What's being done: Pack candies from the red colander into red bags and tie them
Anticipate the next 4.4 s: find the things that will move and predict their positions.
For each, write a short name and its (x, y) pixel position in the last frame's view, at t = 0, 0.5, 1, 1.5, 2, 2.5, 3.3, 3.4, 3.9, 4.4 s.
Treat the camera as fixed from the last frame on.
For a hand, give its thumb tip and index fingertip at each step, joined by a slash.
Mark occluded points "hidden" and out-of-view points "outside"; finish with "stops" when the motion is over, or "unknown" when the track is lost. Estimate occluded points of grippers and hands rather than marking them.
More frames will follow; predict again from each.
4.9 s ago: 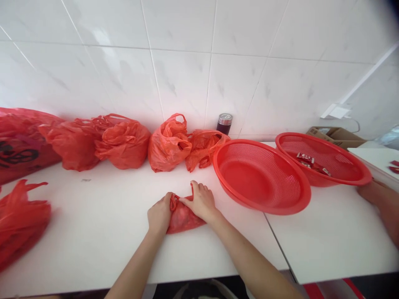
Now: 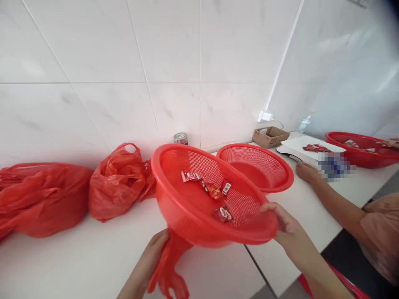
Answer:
small red plastic bag: (171, 262) (140, 272) (143, 285) (149, 291) (164, 287) (161, 281) (189, 267) (189, 264) (187, 266) (191, 279)
red plastic colander: (212, 198) (213, 188) (206, 189) stops
handful of red wrapped candies: (203, 184) (203, 184) (203, 184) (203, 184) (203, 184) (203, 184) (213, 180) (213, 180) (205, 178) (172, 253)
left hand: (175, 232)/(177, 239) (130, 257)/(133, 272) (128, 277)/(138, 284) (154, 284)/(157, 283) (121, 285)/(135, 282) outside/(134, 256) (144, 264)/(155, 235) (146, 259)/(157, 232) (144, 259)/(153, 233) (154, 261)/(156, 233)
right hand: (258, 224)/(260, 212) (234, 229)/(245, 208) (191, 248)/(190, 242) (182, 251)/(185, 242) (201, 280)/(186, 273) (212, 285)/(183, 257) (213, 191)/(207, 171) (212, 188)/(207, 172) (204, 182)/(201, 173) (177, 261)/(167, 237)

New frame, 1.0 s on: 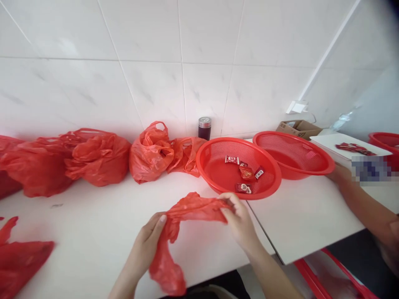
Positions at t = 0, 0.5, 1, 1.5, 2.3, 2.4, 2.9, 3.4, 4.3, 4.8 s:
small red plastic bag: (180, 224) (184, 229) (195, 229) (190, 227) (213, 221) (213, 219) (212, 220) (215, 229) (209, 221) (209, 221)
handful of red wrapped candies: (240, 166) (240, 166) (240, 166) (240, 166) (232, 163) (232, 163) (226, 160) (203, 207) (206, 215) (206, 215)
left hand: (170, 216)/(175, 224) (187, 226)/(188, 227) (161, 224)/(169, 225) (155, 229)/(169, 207) (180, 210)/(184, 196) (182, 208)/(186, 194) (180, 207)/(182, 194) (188, 210)/(184, 194) (173, 226)/(157, 206) (176, 223)/(160, 204)
right hand: (217, 206)/(216, 203) (213, 205)/(214, 200) (230, 225)/(219, 217) (230, 238)/(207, 216) (231, 173)/(226, 155) (230, 171)/(226, 156) (224, 164)/(221, 156) (206, 213)/(197, 197) (236, 191)/(231, 177) (239, 191)/(237, 180)

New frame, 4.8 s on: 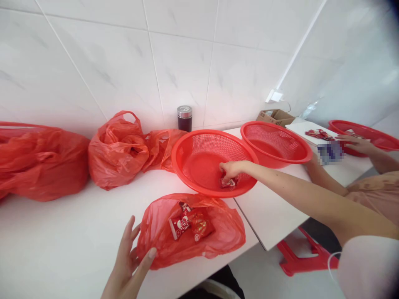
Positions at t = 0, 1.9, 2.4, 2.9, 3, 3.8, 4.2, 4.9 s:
small red plastic bag: (192, 229) (105, 286) outside hidden hidden (112, 239) (123, 262) (127, 243)
right hand: (224, 186)/(221, 175) (220, 214)/(224, 219) (230, 199)/(222, 204) unknown

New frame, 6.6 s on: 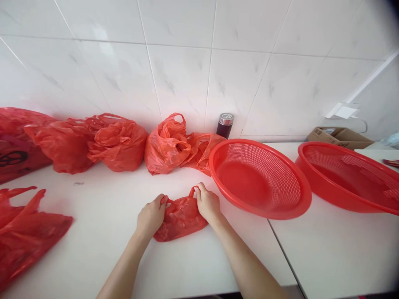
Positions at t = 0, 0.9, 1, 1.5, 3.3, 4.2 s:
small red plastic bag: (181, 218) (177, 217) (176, 217) (173, 215) outside outside
left hand: (164, 198)/(166, 205) (139, 216)/(140, 216) (146, 212)/(143, 205) (170, 197)/(171, 205) outside (85, 232)/(79, 224)
right hand: (198, 189)/(197, 191) (206, 184)/(202, 188) (206, 184)/(201, 186) (182, 206)/(185, 194) (185, 200)/(186, 200) (184, 203)/(184, 201)

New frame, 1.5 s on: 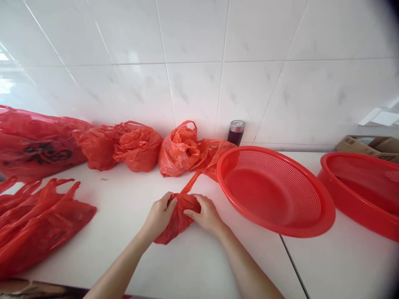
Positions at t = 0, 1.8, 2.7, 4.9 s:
small red plastic bag: (178, 216) (24, 251) (39, 236) hidden
red plastic colander: (365, 193) (365, 193) (365, 193) (289, 205)
left hand: (176, 198)/(177, 206) (38, 229)/(40, 222) (104, 222)/(100, 214) unknown
right hand: (187, 209)/(191, 197) (191, 203)/(191, 203) (189, 205)/(190, 205) (391, 260)/(387, 244)

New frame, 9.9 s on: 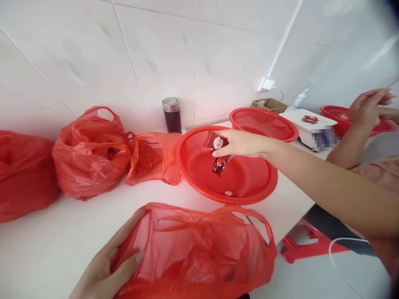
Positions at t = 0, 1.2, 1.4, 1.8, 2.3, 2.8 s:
small red plastic bag: (193, 253) (187, 244) (189, 243) (167, 264) hidden (108, 242)
handful of red wrapped candies: (219, 153) (184, 233) (184, 233) (184, 233) hidden hidden
single red wrapped candy: (229, 193) (210, 170) (179, 207) hidden hidden hidden
left hand: (145, 242)/(141, 210) (123, 249)/(121, 221) (126, 250)/(124, 224) (71, 281)/(60, 248) unknown
right hand: (213, 157)/(208, 150) (214, 176)/(214, 171) (194, 204)/(191, 192) (239, 224)/(223, 227) (200, 143)/(196, 138) (175, 103)/(168, 101)

